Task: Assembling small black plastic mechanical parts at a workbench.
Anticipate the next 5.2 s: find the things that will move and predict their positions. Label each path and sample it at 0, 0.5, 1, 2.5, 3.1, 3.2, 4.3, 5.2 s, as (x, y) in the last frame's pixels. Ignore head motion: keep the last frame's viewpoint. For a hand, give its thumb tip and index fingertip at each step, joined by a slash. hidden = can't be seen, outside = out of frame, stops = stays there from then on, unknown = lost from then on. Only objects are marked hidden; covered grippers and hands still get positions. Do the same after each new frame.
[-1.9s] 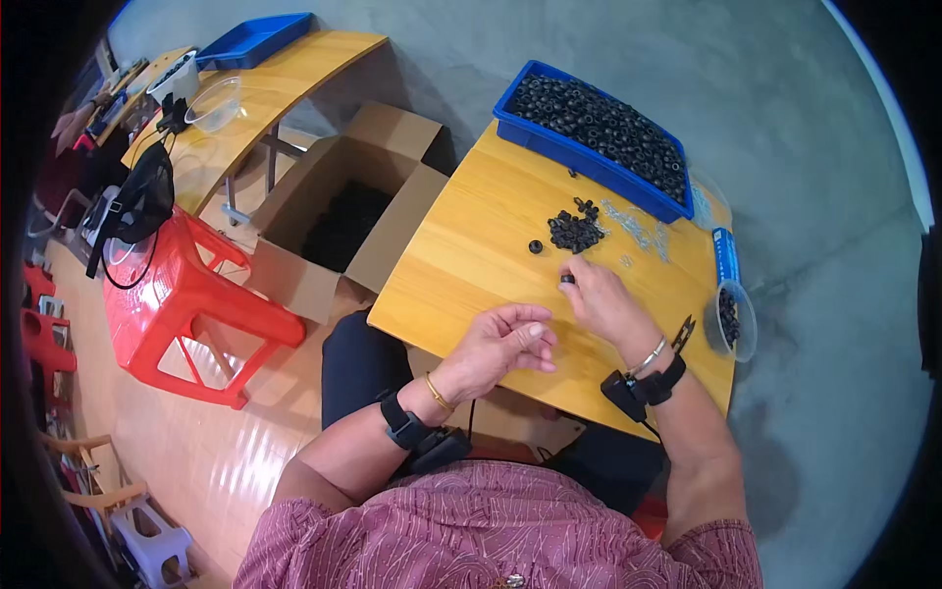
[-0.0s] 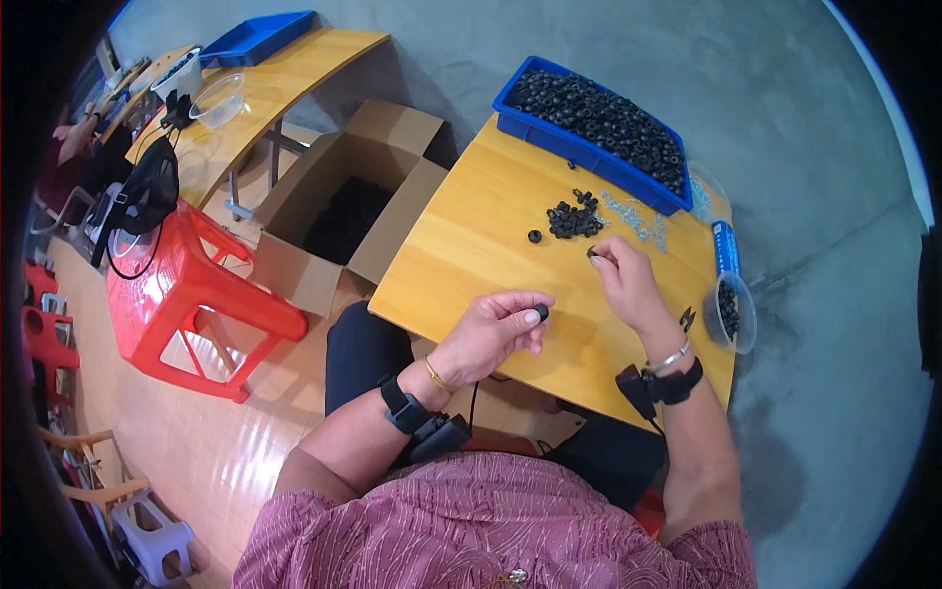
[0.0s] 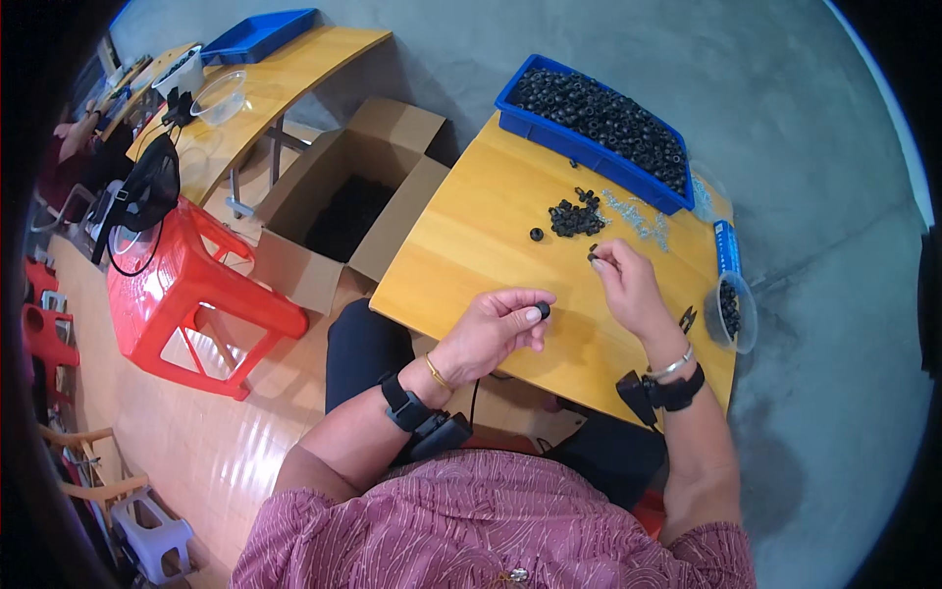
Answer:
small black plastic insert: (592, 256) (552, 311) (554, 310) (597, 291) (597, 291) (597, 291) hidden hidden
right hand: (597, 266)/(601, 260) (561, 319)/(562, 311) (560, 318)/(560, 306) (633, 259)/(634, 253) (629, 257)/(630, 254) (629, 257)/(630, 255) (563, 317)/(562, 307) (599, 291)/(603, 285)

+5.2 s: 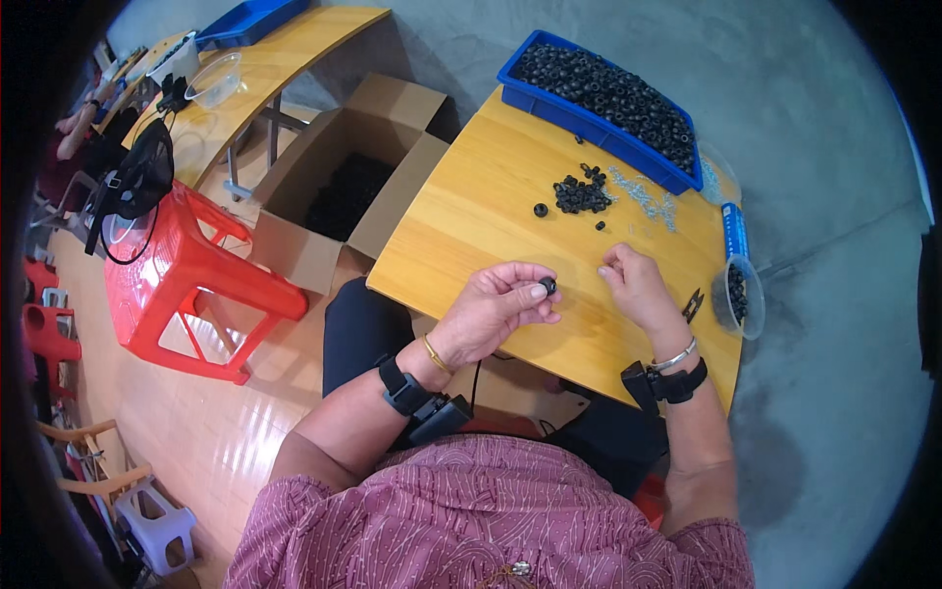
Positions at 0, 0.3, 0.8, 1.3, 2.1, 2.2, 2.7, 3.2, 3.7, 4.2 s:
round black plastic housing: (548, 286) (547, 285) (551, 284) (550, 286) (553, 289) (552, 292) (552, 303) (552, 297) (556, 301) (556, 309)
small black plastic insert: hidden (599, 277) (585, 280) (576, 287) (559, 296) (558, 298) (560, 311) (560, 303) (565, 303) hidden
left hand: (539, 287)/(553, 277) (538, 287)/(553, 277) (540, 288)/(554, 276) (541, 288)/(555, 276) (545, 294)/(558, 283) (545, 293)/(558, 284) (543, 300)/(559, 295) (546, 296)/(556, 303) (553, 300)/(556, 310) (547, 297)/(547, 312)
right hand: (604, 270)/(608, 264) (601, 278)/(602, 270) (594, 276)/(589, 274) (584, 290)/(581, 279) (567, 303)/(568, 291) (566, 304)/(568, 295) (563, 316)/(549, 287) (560, 310)/(549, 286) (557, 316)/(547, 287) (556, 323)/(549, 296)

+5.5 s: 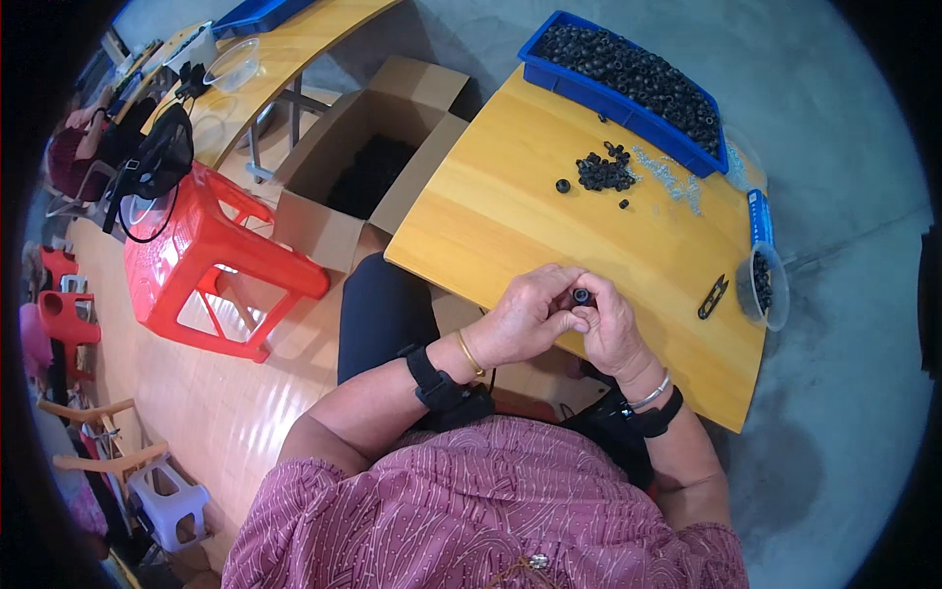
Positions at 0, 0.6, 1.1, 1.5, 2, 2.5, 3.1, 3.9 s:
left hand: (588, 327)/(589, 280) (589, 325)/(589, 281) (581, 310)/(589, 277) (582, 290)/(585, 283) (576, 291)/(575, 299) (572, 295)/(573, 297) (565, 300)/(567, 289) (576, 297)/(572, 303)
right hand: (573, 311)/(575, 281) (575, 309)/(575, 281) (575, 302)/(575, 275) (576, 301)/(578, 281) (571, 307)/(576, 285) (568, 306)/(590, 305) (572, 312)/(587, 314) (586, 310)/(597, 309)

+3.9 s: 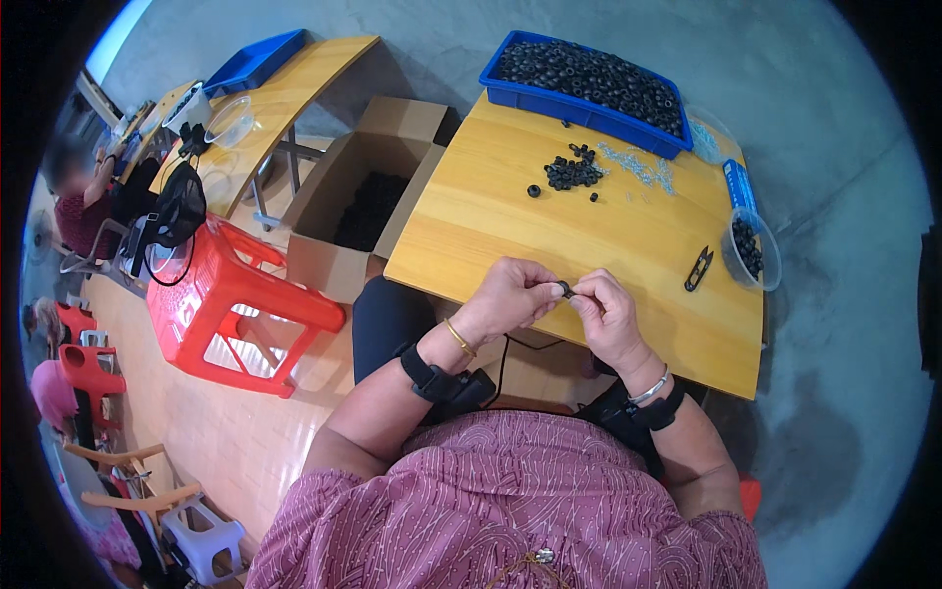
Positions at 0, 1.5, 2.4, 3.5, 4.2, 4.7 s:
left hand: (560, 289)/(560, 296) (563, 297)/(562, 301) (554, 303)/(558, 293) (569, 306)/(565, 302) stops
right hand: (572, 300)/(581, 296) (573, 311)/(580, 306) (571, 312)/(574, 310) (585, 285)/(587, 293) (584, 299)/(588, 302) (583, 299)/(586, 301)

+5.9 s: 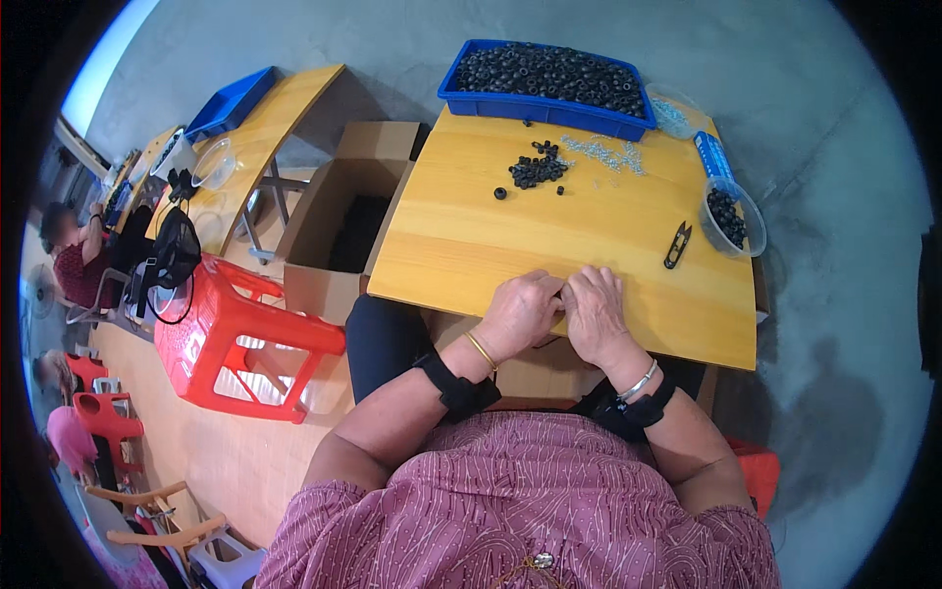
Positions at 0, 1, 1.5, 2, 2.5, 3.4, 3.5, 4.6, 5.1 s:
left hand: (554, 302)/(554, 296) (560, 302)/(559, 295) (557, 286)/(554, 286) (556, 274)/(563, 274) (549, 266)/(559, 271) (548, 261)/(561, 269) (548, 261)/(562, 270) (546, 258)/(557, 275) (550, 264)/(557, 277)
right hand: (565, 291)/(572, 295) (573, 292)/(578, 293) (570, 297)/(572, 284) (570, 283)/(573, 273) (569, 276)/(573, 267) (572, 271)/(570, 264) (572, 271)/(570, 264) (569, 272)/(572, 267) (567, 280)/(573, 271)

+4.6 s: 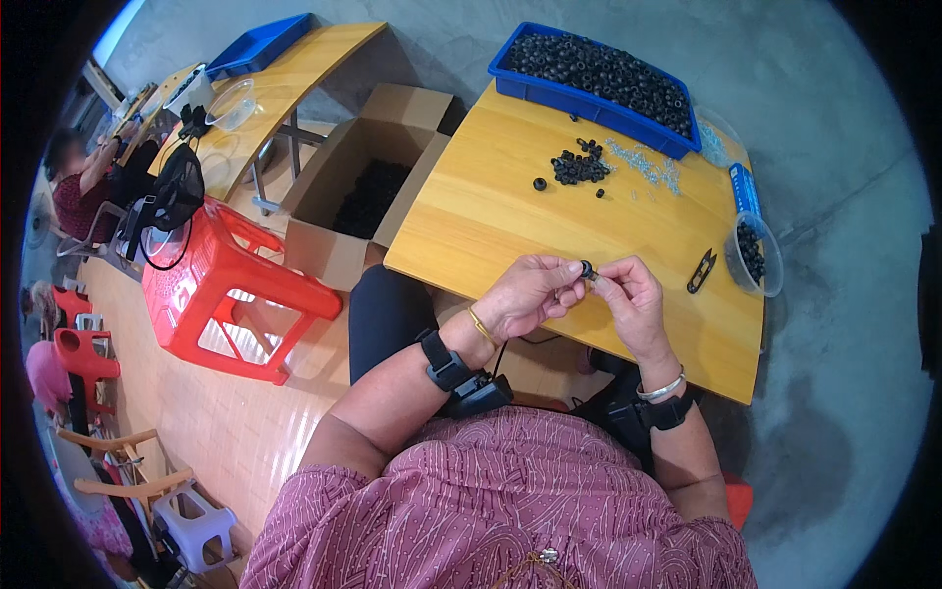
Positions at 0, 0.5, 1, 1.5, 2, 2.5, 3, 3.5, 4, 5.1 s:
round black plastic housing: (586, 268) (587, 276) (590, 283) (587, 285) (584, 287) (580, 283) (581, 288) (585, 297) hidden hidden
left hand: (577, 262)/(586, 282) (580, 268)/(585, 283) (581, 274)/(583, 292) (577, 277)/(580, 293) (578, 282)/(577, 296) (578, 284)/(580, 291) (578, 294)/(577, 290) (577, 303)/(575, 298) stops
right hand: (597, 280)/(601, 275) (594, 287)/(602, 280) (589, 295)/(583, 271) (582, 295)/(580, 272) (584, 297)/(583, 273) (586, 298)/(593, 295) (587, 300)/(593, 301) (597, 305)/(598, 303) (591, 278)/(585, 281) (590, 279)/(590, 285)

